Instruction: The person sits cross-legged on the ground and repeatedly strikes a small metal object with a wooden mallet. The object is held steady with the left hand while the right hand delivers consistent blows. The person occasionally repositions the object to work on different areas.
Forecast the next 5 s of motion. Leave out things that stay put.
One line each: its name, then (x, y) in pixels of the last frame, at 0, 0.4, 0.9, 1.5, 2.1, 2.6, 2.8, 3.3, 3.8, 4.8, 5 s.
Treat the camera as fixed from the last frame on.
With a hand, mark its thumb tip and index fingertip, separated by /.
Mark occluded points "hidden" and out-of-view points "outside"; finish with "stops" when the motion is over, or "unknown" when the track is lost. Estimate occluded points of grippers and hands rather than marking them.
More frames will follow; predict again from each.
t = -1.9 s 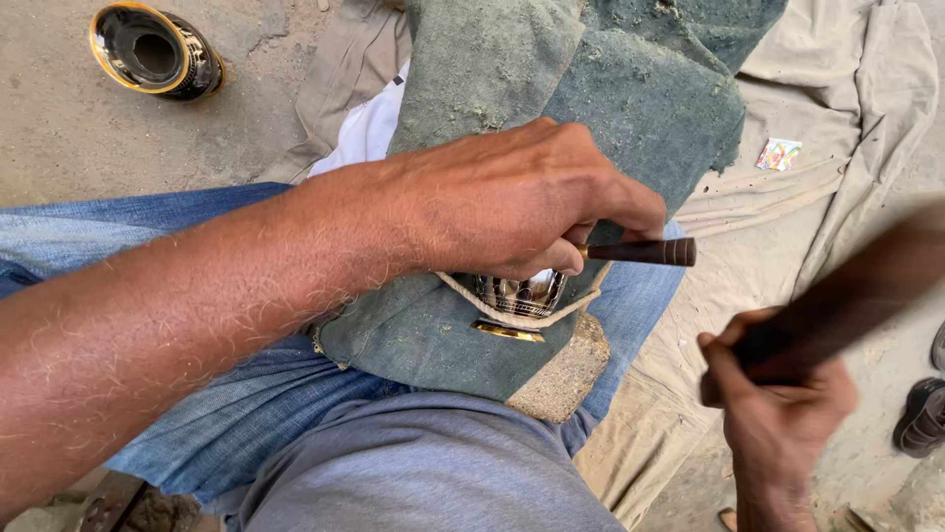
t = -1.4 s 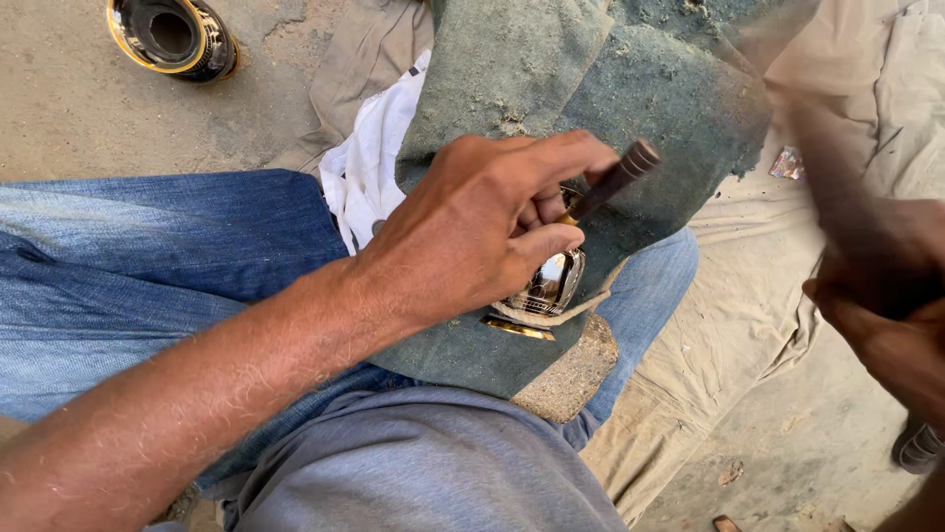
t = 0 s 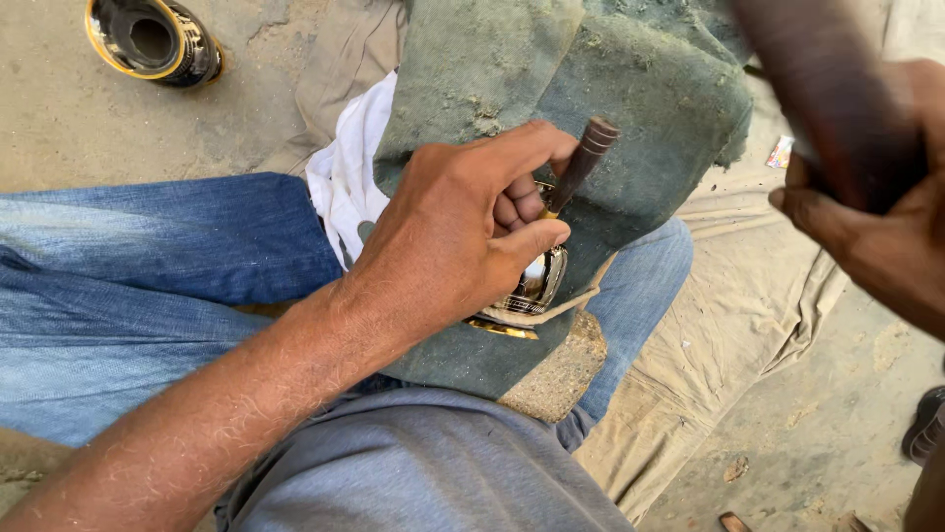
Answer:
dark-handled engraving chisel: (577, 171) (610, 199) (516, 145) (517, 144) (594, 176) (579, 153) (571, 148) (549, 152) (645, 245) (637, 299) (639, 285)
wooden mallet stick: (827, 89) (838, 173) (879, 302) (701, 41) (855, 114) (938, 133) (818, 96) (760, 107) (696, 311) (650, 373) (655, 368)
left hand: (561, 236)/(571, 172) (568, 255)/(614, 196) (536, 202)/(519, 151) (531, 206)/(509, 163) (562, 229)/(603, 160) (547, 218)/(591, 148) (545, 212)/(571, 153) (551, 213)/(559, 146) (582, 255)/(623, 235) (572, 275)/(625, 295) (572, 267)/(622, 274)
right hand: (768, 193)/(790, 133) (777, 281)/(822, 234) (798, 292)/(852, 270) (799, 102)/(814, 46) (825, 253)/(842, 194) (830, 257)/(856, 290) (836, 216)/(862, 230) (807, 168)/(830, 140) (622, 353)/(646, 326) (595, 404)/(616, 393) (601, 396)/(621, 386)

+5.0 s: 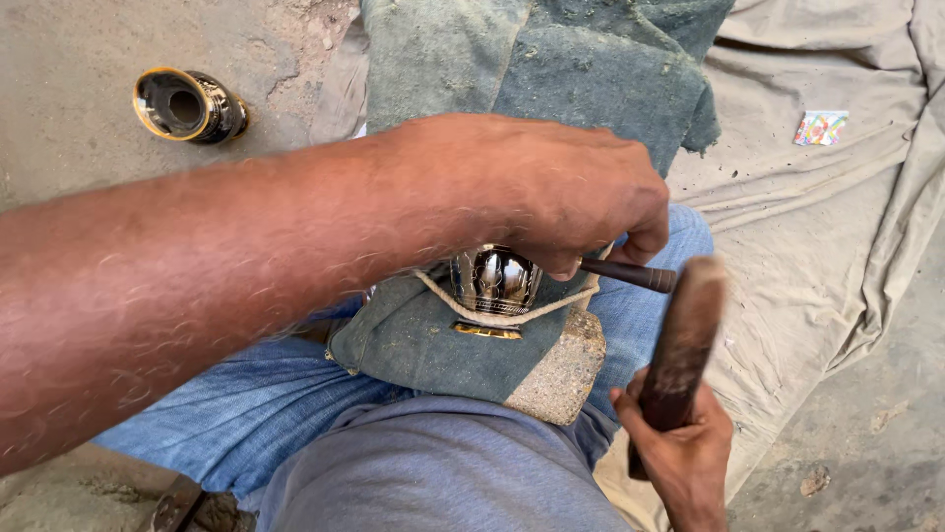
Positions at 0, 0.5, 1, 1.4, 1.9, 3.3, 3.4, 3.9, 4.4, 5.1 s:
dark-handled engraving chisel: (620, 272) (607, 205) (555, 177) (516, 181) (607, 190) (606, 214) (607, 215) (620, 290) (616, 294) (598, 236)
wooden mallet stick: (676, 362) (824, 270) (772, 118) outside (894, 246) (791, 300) (764, 262) (747, 357) (760, 408) (780, 259)
left hand: (550, 261)/(602, 263) (568, 242)/(600, 191) (542, 235)/(545, 179) (529, 234)/(505, 192) (588, 244)/(608, 189) (565, 251)/(595, 201) (572, 260)/(601, 203) (576, 274)/(635, 280) (549, 286)/(614, 281) (552, 268)/(587, 219)
right hand: (620, 395)/(642, 384) (712, 305)/(774, 241) (772, 238)/(763, 143) (794, 86)/(813, 86) (840, 264)/(890, 169) (689, 346)/(714, 309) (686, 339)/(716, 304) (635, 393)/(652, 397) (638, 402)/(651, 404) (714, 330)/(768, 274)

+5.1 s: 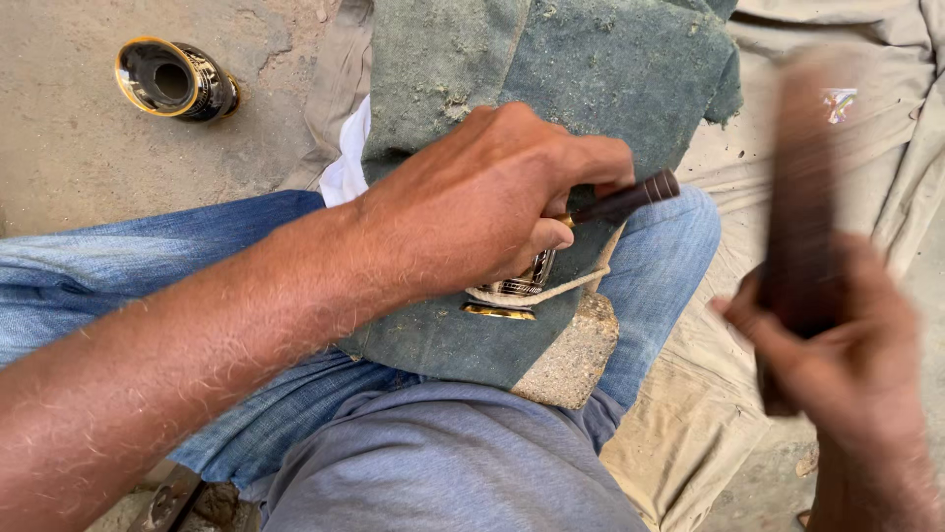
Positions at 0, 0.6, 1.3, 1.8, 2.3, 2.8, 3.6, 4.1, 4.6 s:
dark-handled engraving chisel: (619, 202) (534, 162) (617, 182) (625, 198) (636, 257) (623, 307) (618, 234) (542, 186) (572, 195)
wooden mallet stick: (803, 229) (891, 49) (899, 272) (745, 228) (791, 326) (767, 409) (833, 253) (878, 99) (835, 168)
left hand: (569, 239)/(608, 185) (537, 226)/(524, 161) (588, 233)/(621, 164) (591, 235)/(619, 189) (579, 256)/(642, 231) (602, 267)/(644, 293) (562, 262)/(629, 211) (540, 243)/(538, 170) (568, 246)/(574, 175)
right hand: (732, 304)/(790, 246) (785, 140)/(818, 134) (897, 180)/(895, 196) (721, 328)/(727, 287) (686, 375)/(707, 363) (636, 396)/(652, 402) (739, 344)/(774, 327) (790, 211)/(813, 181) (830, 206)/(863, 161)

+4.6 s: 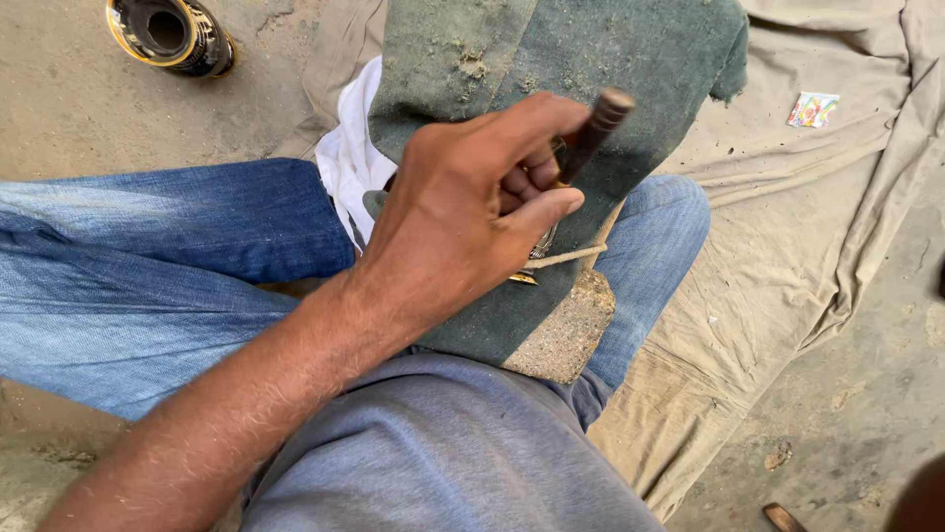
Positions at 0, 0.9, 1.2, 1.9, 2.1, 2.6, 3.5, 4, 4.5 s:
dark-handled engraving chisel: (586, 143) (641, 197) (634, 237) (613, 285) (658, 243) (627, 199) (541, 175) (576, 166) (619, 189)
wooden mallet stick: (826, 153) (754, 262) (732, 310) (741, 407) (760, 380) (803, 287) (836, 123) (862, 170) (716, 225)
left hand: (577, 199)/(591, 120) (590, 212)/(636, 182) (586, 249)/(638, 224) (593, 248)/(615, 276) (608, 241)/(709, 236) (577, 234)/(633, 177) (544, 223)/(538, 148) (567, 219)/(581, 150) (579, 234)/(612, 178)
right hand: (819, 189)/(851, 147) (678, 328)/(692, 291) (648, 351)/(676, 332) (636, 363)/(649, 373) (637, 364)/(659, 364) (717, 309)/(793, 253) (792, 226)/(822, 247) (773, 243)/(813, 205) (711, 301)/(741, 291)

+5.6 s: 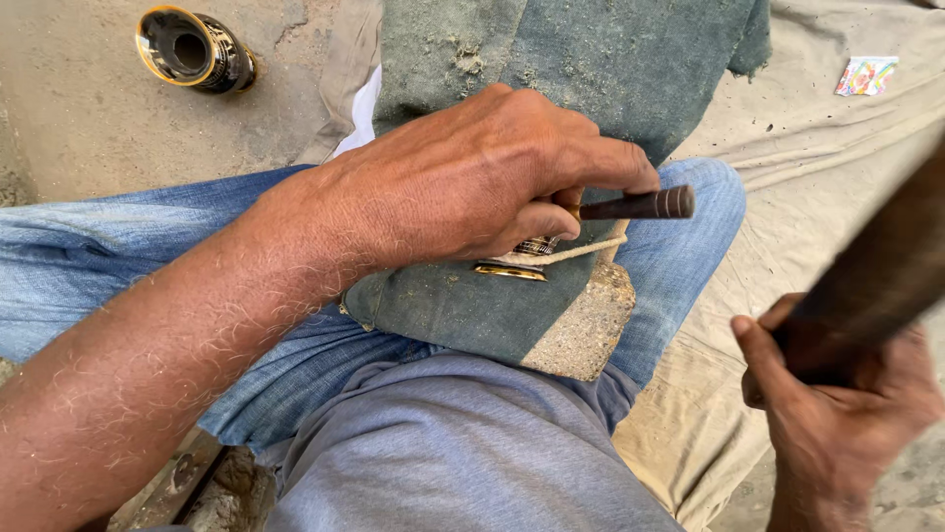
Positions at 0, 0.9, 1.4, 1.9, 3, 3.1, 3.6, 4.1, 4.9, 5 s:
dark-handled engraving chisel: (631, 207) (633, 193) (675, 189) (557, 70) (655, 110) (658, 130) (654, 197) (647, 199) (622, 93) (608, 77)
wooden mallet stick: (868, 281) (888, 299) (824, 374) (764, 268) (853, 198) (861, 218) (754, 309) (805, 323) (867, 133) outside
left hand: (571, 233)/(641, 186) (583, 231)/(637, 164) (600, 233)/(678, 176) (548, 144)/(557, 75) (580, 154)/(644, 105) (596, 156)/(673, 114) (578, 197)/(668, 201) (556, 174)/(632, 191) (577, 140)/(628, 67) (567, 131)/(607, 64)
right hand: (754, 325)/(800, 301) (781, 314)/(873, 244) (680, 350)/(751, 333) (693, 315)/(721, 279) (704, 290)/(741, 266) (690, 300)/(729, 280) (666, 328)/(706, 323) (677, 327)/(701, 329) (809, 259)/(836, 191) (827, 260)/(826, 191)

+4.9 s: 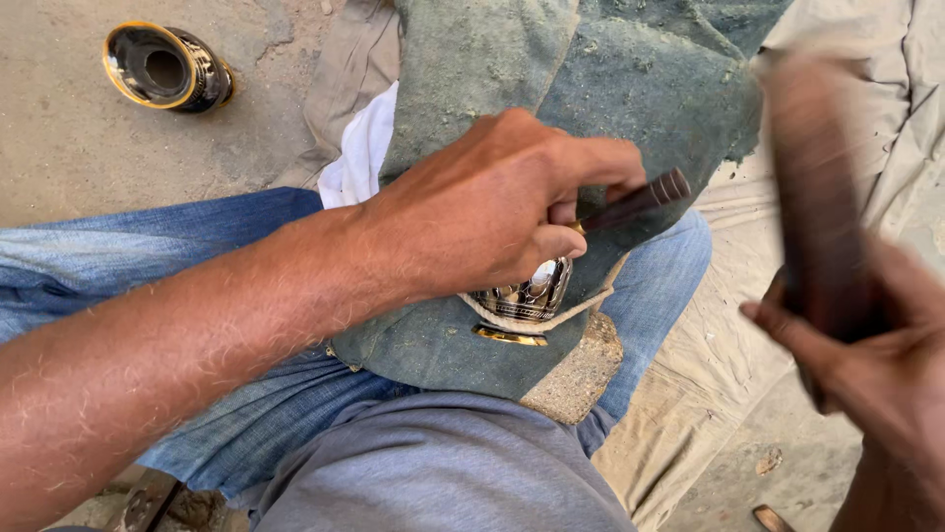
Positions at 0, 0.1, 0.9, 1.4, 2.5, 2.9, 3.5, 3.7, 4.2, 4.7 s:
dark-handled engraving chisel: (631, 205) (621, 192) (646, 247) (652, 274) (674, 313) (592, 167) (576, 156) (547, 153) (546, 147) (596, 171)
wooden mallet stick: (817, 222) (891, 204) (862, 363) (786, 372) (822, 491) (842, 349) (878, 85) (917, 68) (940, 35) (926, 163)
left hand: (585, 238)/(638, 184) (578, 232)/(621, 182) (595, 271)/(660, 227) (583, 295)/(676, 251) (654, 326)/(757, 332) (564, 226)/(596, 160) (556, 221)/(572, 159) (545, 219)/(536, 164) (552, 214)/(545, 153) (568, 229)/(592, 168)
right hand: (764, 325)/(789, 267) (777, 323)/(779, 263) (792, 337)/(836, 276) (671, 418)/(709, 388) (678, 394)/(724, 397) (738, 367)/(797, 311) (784, 196)/(808, 151) (798, 148)/(822, 100) (800, 143)/(829, 92) (796, 213)/(823, 162)

